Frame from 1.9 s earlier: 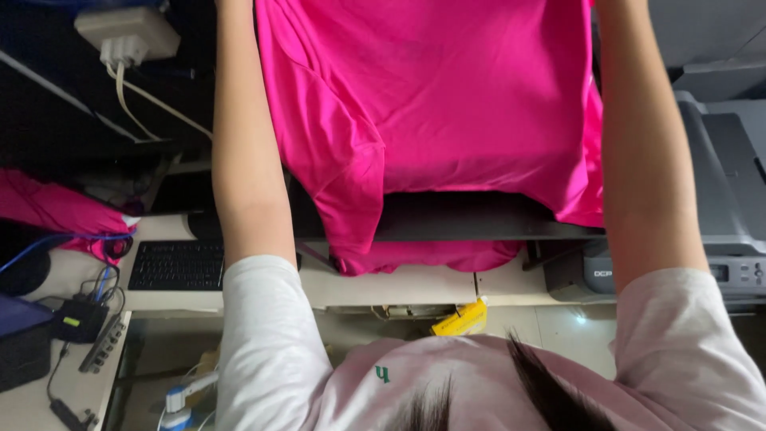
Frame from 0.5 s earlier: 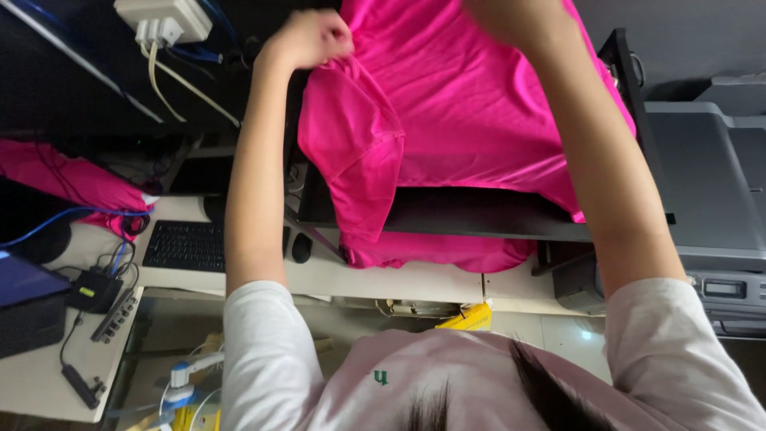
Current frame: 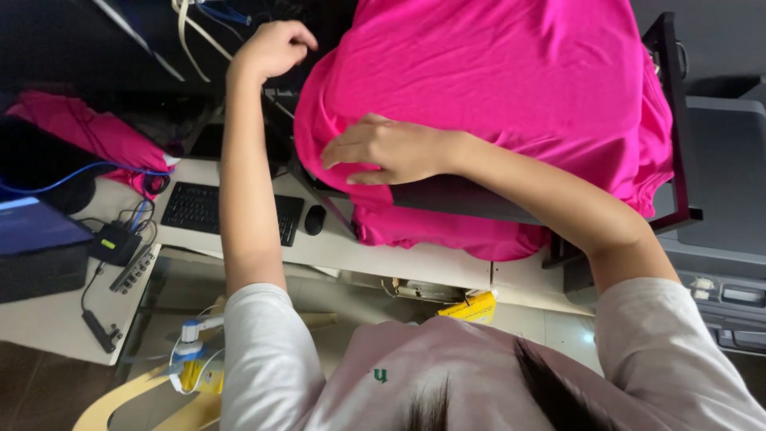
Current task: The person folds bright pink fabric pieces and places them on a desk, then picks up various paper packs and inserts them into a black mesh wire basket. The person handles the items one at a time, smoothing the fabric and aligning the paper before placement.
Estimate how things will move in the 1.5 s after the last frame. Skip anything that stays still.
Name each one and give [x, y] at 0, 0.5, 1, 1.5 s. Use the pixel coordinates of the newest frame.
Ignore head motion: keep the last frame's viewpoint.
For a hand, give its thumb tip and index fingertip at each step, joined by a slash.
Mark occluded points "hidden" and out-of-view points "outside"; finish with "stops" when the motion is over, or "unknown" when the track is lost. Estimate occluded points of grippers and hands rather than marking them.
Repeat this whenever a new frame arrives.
bright pink shirt: [485, 96] [498, 94] [506, 99] [511, 105]
left hand: [307, 41]/[313, 40] [337, 17]/[363, 37] [338, 20]/[331, 31] [357, 152]/[329, 127]
right hand: [353, 182]/[327, 160] [378, 142]/[355, 132] [423, 170]/[408, 156] [379, 202]/[361, 178]

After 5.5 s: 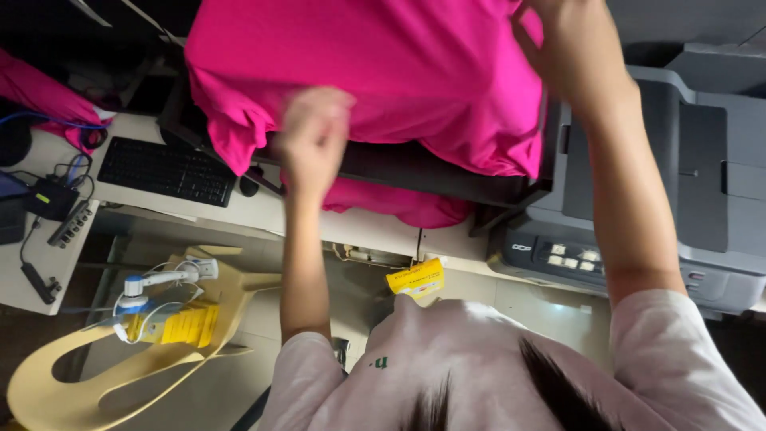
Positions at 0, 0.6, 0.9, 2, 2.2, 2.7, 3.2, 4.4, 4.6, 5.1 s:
bright pink shirt: [365, 66] [368, 64] [367, 60] [389, 78] [383, 76] [397, 131] stops
left hand: [336, 114]/[341, 104] [217, 110]/[206, 105] [214, 98]/[204, 88] [260, 160]/[249, 140] [260, 166]/[247, 144] [311, 282]/[297, 260] [325, 423]/[304, 411] outside outside outside
right hand: [518, 45]/[503, 17] [335, 151]/[320, 137] [319, 159]/[308, 147] [271, 178]/[259, 148] [274, 187]/[263, 155] [296, 299]/[276, 275] outside/[288, 425] outside outside outside

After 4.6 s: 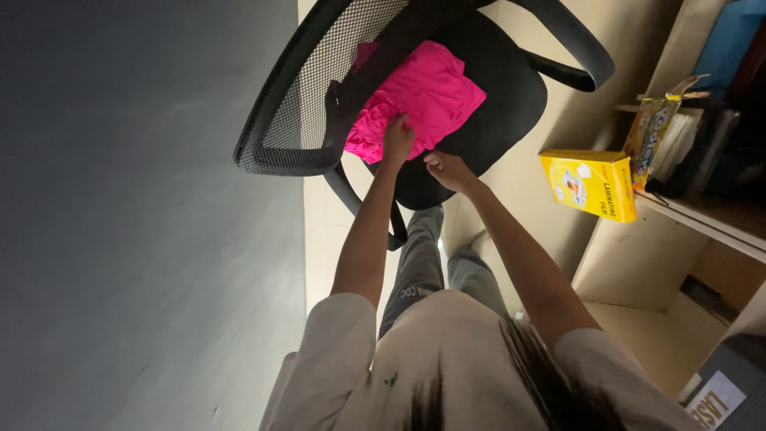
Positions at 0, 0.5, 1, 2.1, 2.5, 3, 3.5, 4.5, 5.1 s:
bright pink shirt: [431, 98] [428, 146] [571, 221] outside outside outside outside outside outside
left hand: [414, 129]/[410, 112] [431, 165]/[437, 152] [503, 182]/[510, 145] outside outside outside outside outside outside
right hand: [427, 167]/[425, 160] [429, 147]/[437, 119] [589, 171]/[580, 152] outside outside outside outside outside outside

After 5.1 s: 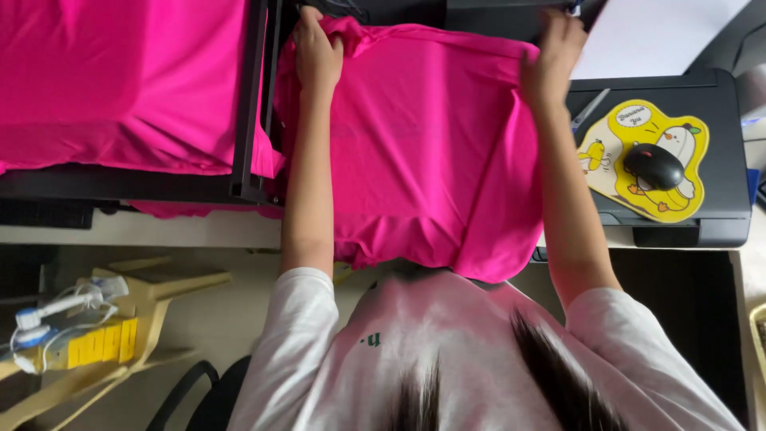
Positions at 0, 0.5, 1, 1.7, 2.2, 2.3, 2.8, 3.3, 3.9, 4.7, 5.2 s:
bright pink shirt: [419, 150] [411, 151] [417, 155] [424, 158] [427, 162] [428, 167] [425, 158] [402, 160] [396, 155] [400, 163] [425, 155]
left hand: [335, 34]/[318, 8] [312, 35]/[307, 39] [311, 41]/[313, 48] [316, 50]/[309, 57] [315, 93]/[305, 91] [320, 115]/[303, 104] [306, 237]/[281, 223] [487, 223]/[482, 209] [570, 252]/[569, 251] [572, 250]/[577, 244] [352, 250]/[324, 243]
right hand: [525, 52]/[539, 15] [359, 46]/[358, 29] [371, 29]/[390, 36] [346, 29]/[366, 39] [328, 100]/[315, 65] [329, 128]/[313, 91] [341, 259]/[307, 234] [521, 187]/[526, 154] [549, 116]/[539, 113] [532, 120]/[549, 87] [403, 276]/[390, 255]

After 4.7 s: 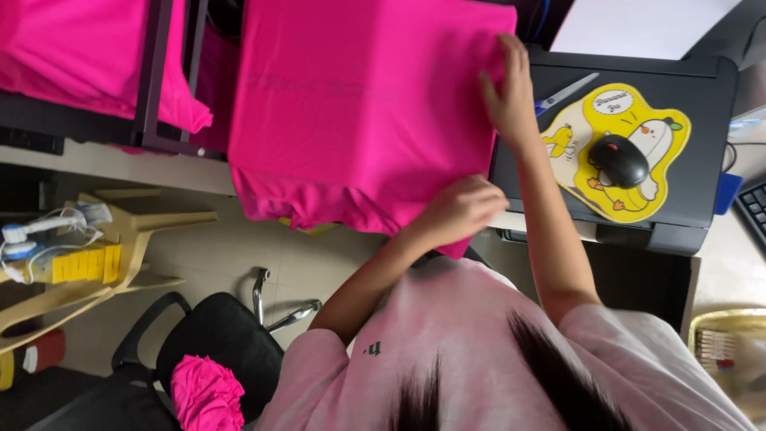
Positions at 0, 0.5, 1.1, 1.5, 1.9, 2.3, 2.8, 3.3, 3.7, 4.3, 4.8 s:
bright pink shirt: [369, 108] [389, 101] [392, 113] [396, 125] [387, 120] [385, 118] [368, 86] stops
gold tray with marker organizer: [730, 359] [730, 359] [730, 359] [730, 359] [730, 359] [730, 359] [730, 359] [730, 359] [730, 359] [747, 377] [709, 354]
left hand: [494, 211]/[498, 205] [281, 185]/[250, 173] [296, 216]/[274, 201] [294, 229]/[295, 220] [293, 230]/[276, 216] [283, 221]/[284, 218] [352, 256]/[354, 252] [503, 315]/[510, 313] [639, 378]/[659, 369] [719, 373]/[724, 363] [739, 331]/[729, 315]
right hand: [486, 70]/[506, 34] [324, 215]/[309, 193] [348, 233]/[342, 221] [343, 244]/[341, 240] [398, 248]/[403, 231] [409, 250]/[406, 241] [409, 273]/[415, 260] [519, 313]/[532, 301] [646, 385]/[680, 374] outside [765, 416]/outside

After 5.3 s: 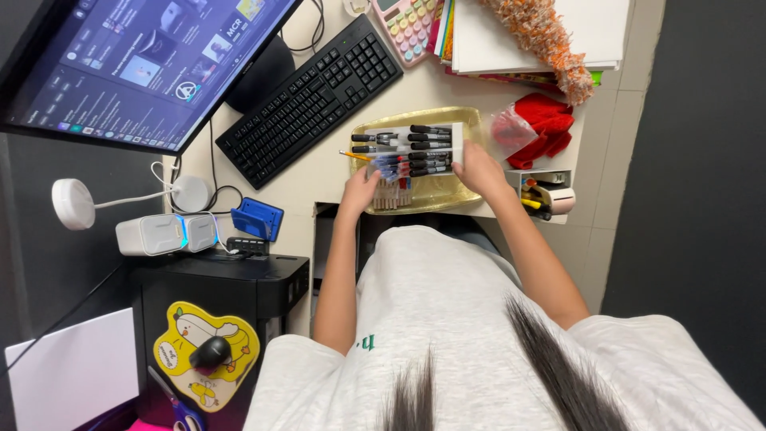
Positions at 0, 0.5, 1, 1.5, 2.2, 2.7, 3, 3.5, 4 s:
orange and white yarn bundle: [541, 30] [520, 4] [452, 61] [444, 98] [465, 111] [432, 111] [416, 93] [437, 85] [437, 85]
stack of white paper: [527, 36] [527, 36] [527, 36] [527, 36] [527, 36] [527, 36] [527, 36] [526, 18] [546, 6]
left hand: [378, 171]/[371, 169] [436, 166]/[432, 165] [471, 186]/[468, 179] [489, 191]/[488, 184] [563, 78]/[541, 72] [440, 112]/[421, 103] [440, 97]/[420, 100] [513, 65]/[493, 92] [529, 53]/[514, 80]
right hand: [456, 164]/[465, 146] [558, 78]/[580, 35] [505, 144]/[506, 130] [490, 193]/[494, 160] [660, 90]/[648, 76] [668, 43]/[648, 37] outside outside outside

